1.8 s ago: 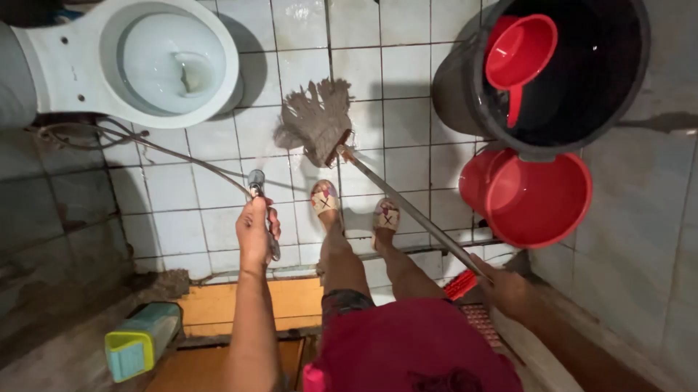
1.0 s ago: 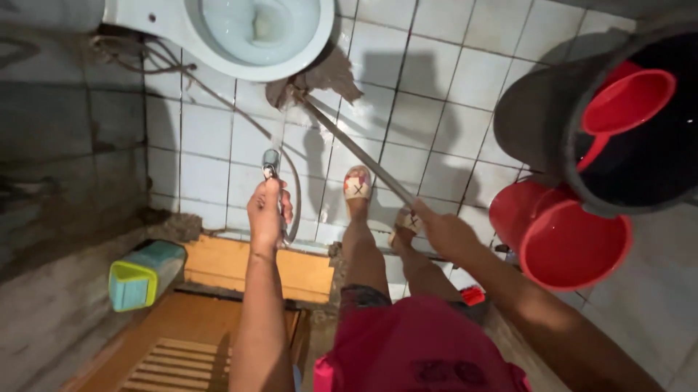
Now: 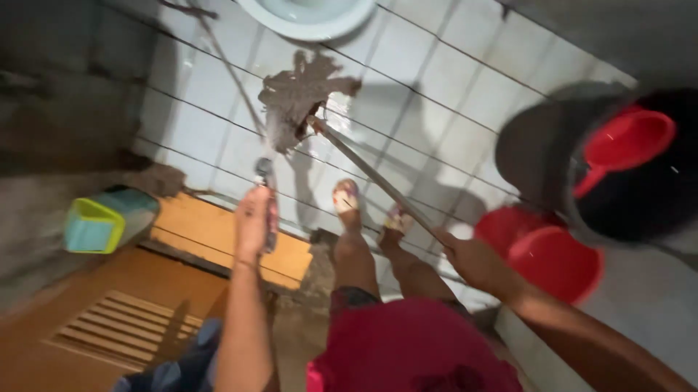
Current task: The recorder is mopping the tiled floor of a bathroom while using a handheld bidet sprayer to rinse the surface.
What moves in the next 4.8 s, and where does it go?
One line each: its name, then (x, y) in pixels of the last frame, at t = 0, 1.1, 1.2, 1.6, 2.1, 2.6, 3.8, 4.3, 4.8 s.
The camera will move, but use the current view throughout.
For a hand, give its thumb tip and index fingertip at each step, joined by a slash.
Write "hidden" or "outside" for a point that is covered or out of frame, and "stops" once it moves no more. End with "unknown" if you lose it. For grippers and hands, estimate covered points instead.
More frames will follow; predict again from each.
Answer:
string mop with metal handle: (297, 103) (253, 106) (278, 122) (316, 153) (312, 160) (194, 136) (229, 175) (180, 172) (275, 184)
chrome bidet sprayer with hose: (264, 176) (266, 207) (269, 209) (267, 215) (271, 238) (228, 227) (242, 243) (232, 248) (237, 262)
left hand: (264, 189)/(271, 207) (271, 220)/(284, 221) (272, 221)/(287, 222) (273, 227)/(286, 225) (277, 249)/(290, 245) (237, 236)/(251, 231) (247, 252)/(265, 247) (238, 256)/(257, 250) (242, 270)/(260, 263)
right hand: (444, 252)/(434, 226) (472, 263)/(461, 244) (504, 278)/(488, 253) (546, 294)/(534, 276) (544, 315)/(531, 289) (342, 221)/(335, 200) (414, 273)/(405, 251) (378, 262)/(368, 247) (537, 311)/(524, 293)

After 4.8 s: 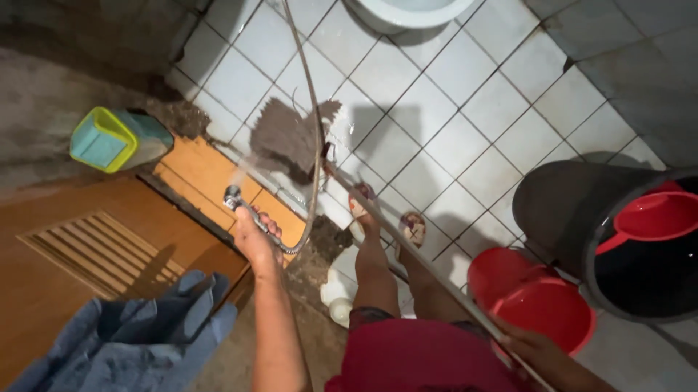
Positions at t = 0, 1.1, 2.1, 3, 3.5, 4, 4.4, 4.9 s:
string mop with metal handle: (292, 139) (245, 123) (214, 62) (309, 91) (250, 7) (270, 106) (273, 93) (285, 84)
chrome bidet sprayer with hose: (234, 200) (247, 222) (274, 136) (301, 171) (314, 116) (346, 194) (348, 192) (333, 187)
left hand: (238, 210)/(256, 210) (248, 226)/(268, 229) (280, 148)/(288, 165) (304, 187)/(306, 201) (318, 132)/(318, 149) (348, 211)/(350, 223) (350, 208)/(350, 217) (336, 202)/(338, 212)
right hand: (499, 334)/(491, 317) (443, 310)/(433, 289) (342, 202)/(337, 193) (447, 279)/(434, 271) (345, 152)/(344, 140) (432, 299)/(430, 268) (406, 257)/(404, 236) (449, 262)/(448, 244)

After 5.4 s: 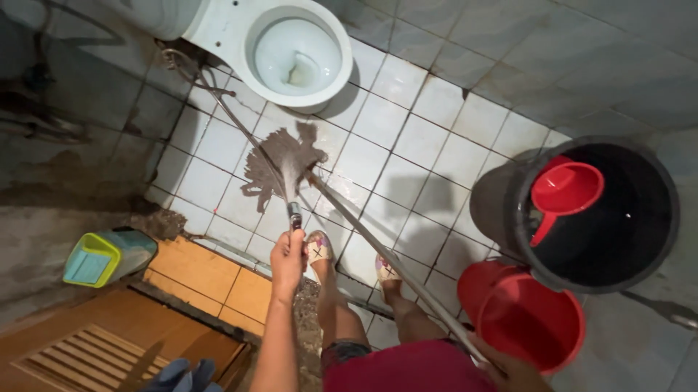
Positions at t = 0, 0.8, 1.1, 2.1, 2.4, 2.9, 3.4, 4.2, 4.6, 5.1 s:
string mop with metal handle: (284, 161) (218, 88) (273, 119) (230, 83) (264, 122) (298, 170) (228, 87) (239, 168) (222, 138) (212, 157)
chrome bidet sprayer with hose: (296, 218) (269, 204) (301, 214) (281, 185) (287, 193) (277, 181) (232, 170) (229, 247) (221, 218) (241, 193)
left hand: (299, 231)/(304, 242) (274, 216)/(278, 227) (303, 225)/(306, 242) (284, 197)/(290, 208) (288, 205)/(295, 214) (278, 191)/(281, 208) (236, 177)/(248, 189) (227, 249)/(249, 250) (223, 219)/(245, 222) (245, 195)/(264, 203)
right hand: (479, 357)/(469, 335) (386, 224)/(383, 206) (461, 325)/(456, 302) (335, 226)/(334, 204) (419, 308)/(411, 290) (471, 349)/(458, 331) (368, 238)/(357, 214) (475, 317)/(459, 296) (416, 273)/(404, 256) (440, 278)/(422, 258)

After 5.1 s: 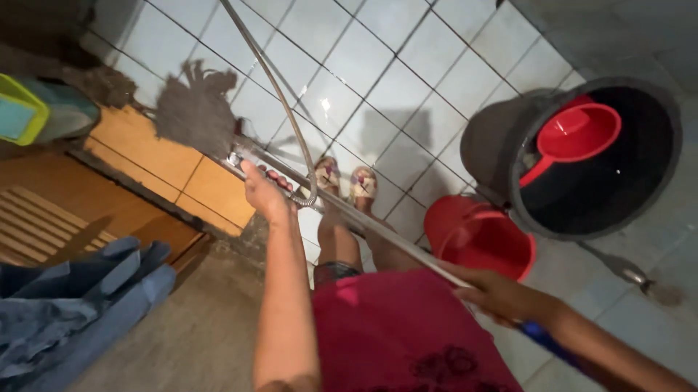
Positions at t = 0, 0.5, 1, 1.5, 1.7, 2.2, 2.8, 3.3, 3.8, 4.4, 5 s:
string mop with metal handle: (201, 117) (207, 108) (173, 159) (227, 218) (203, 218) (200, 188) (192, 180) (110, 173) (163, 189) (79, 158) (196, 139)
chrome bidet sprayer with hose: (238, 160) (276, 132) (285, 162) (310, 178) (235, 187) (235, 153) (225, 183) (190, 199) (223, 185) (215, 165) (220, 155)
left hand: (243, 163)/(265, 172) (282, 141)/(291, 156) (291, 169)/(299, 191) (316, 186)/(323, 197) (245, 195)/(260, 198) (237, 155)/(256, 169) (230, 190)/(249, 197) (197, 205)/(221, 210) (228, 189)/(247, 198) (220, 167)/(239, 179) (221, 161)/(241, 173)
right hand: (455, 293)/(436, 260) (449, 268)/(437, 239) (387, 303)/(371, 272) (469, 357)/(448, 325) (455, 332)/(434, 299) (430, 292)/(419, 279) (435, 321)/(414, 284) (327, 284)/(313, 258) (416, 325)/(403, 289) (336, 273)/(323, 253) (416, 319)/(411, 291)

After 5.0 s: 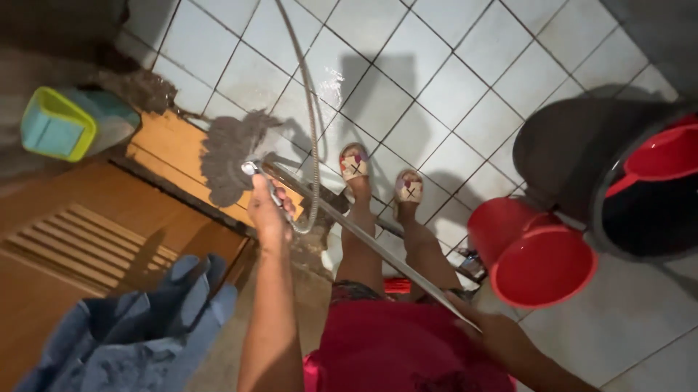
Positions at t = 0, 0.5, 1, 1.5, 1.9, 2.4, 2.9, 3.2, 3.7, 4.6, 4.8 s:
string mop with metal handle: (232, 156) (193, 123) (278, 133) (221, 119) (152, 87) (293, 138) (233, 73) outside outside outside (308, 36)
chrome bidet sprayer with hose: (253, 171) (249, 170) (250, 196) (173, 164) (214, 135) (237, 174) (227, 139) (243, 93) (189, 61) (219, 88) (237, 87)
left hand: (254, 177)/(274, 186) (251, 179)/(270, 185) (255, 205)/(274, 212) (179, 174)/(205, 177) (217, 149)/(235, 158) (245, 190)/(256, 198) (232, 154)/(242, 167) (252, 110)/(257, 129) (195, 79)/(204, 97) (222, 112)/(230, 124) (231, 107)/(237, 120)
right hand: (458, 326)/(452, 294) (386, 256)/(381, 229) (506, 337)/(502, 307) (404, 261)/(405, 251) (336, 203)/(331, 182) (493, 346)/(485, 324) (409, 235)/(402, 223) (349, 163)/(345, 149) (365, 276)/(364, 256) (365, 259)/(365, 243) (387, 295)/(386, 279)

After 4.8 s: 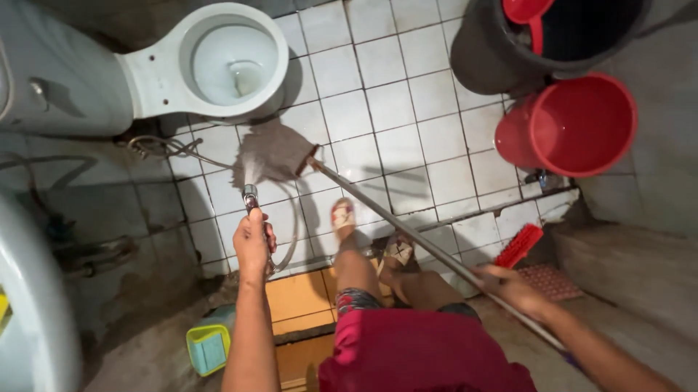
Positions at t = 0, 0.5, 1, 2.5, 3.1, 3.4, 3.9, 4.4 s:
string mop with metal handle: (276, 152) (256, 146) (171, 119) (284, 161) (350, 128) (354, 54) (378, 120) (363, 69)
chrome bidet sprayer with hose: (251, 199) (194, 197) (199, 175) (312, 192) (334, 176) (340, 167) (342, 165) (326, 149)
left hand: (254, 211)/(264, 221) (203, 203)/(213, 218) (208, 182)/(209, 198) (313, 205)/(307, 221) (333, 187)/(328, 201) (341, 177)/(331, 192) (343, 176)/(339, 187) (327, 161)/(324, 172)
right hand: (479, 279)/(470, 270) (432, 283)/(423, 269) (305, 240)/(304, 227) (456, 332)/(451, 320) (417, 326)/(414, 310) (394, 215)/(393, 203) (430, 362)/(429, 340) (394, 255)/(395, 244)

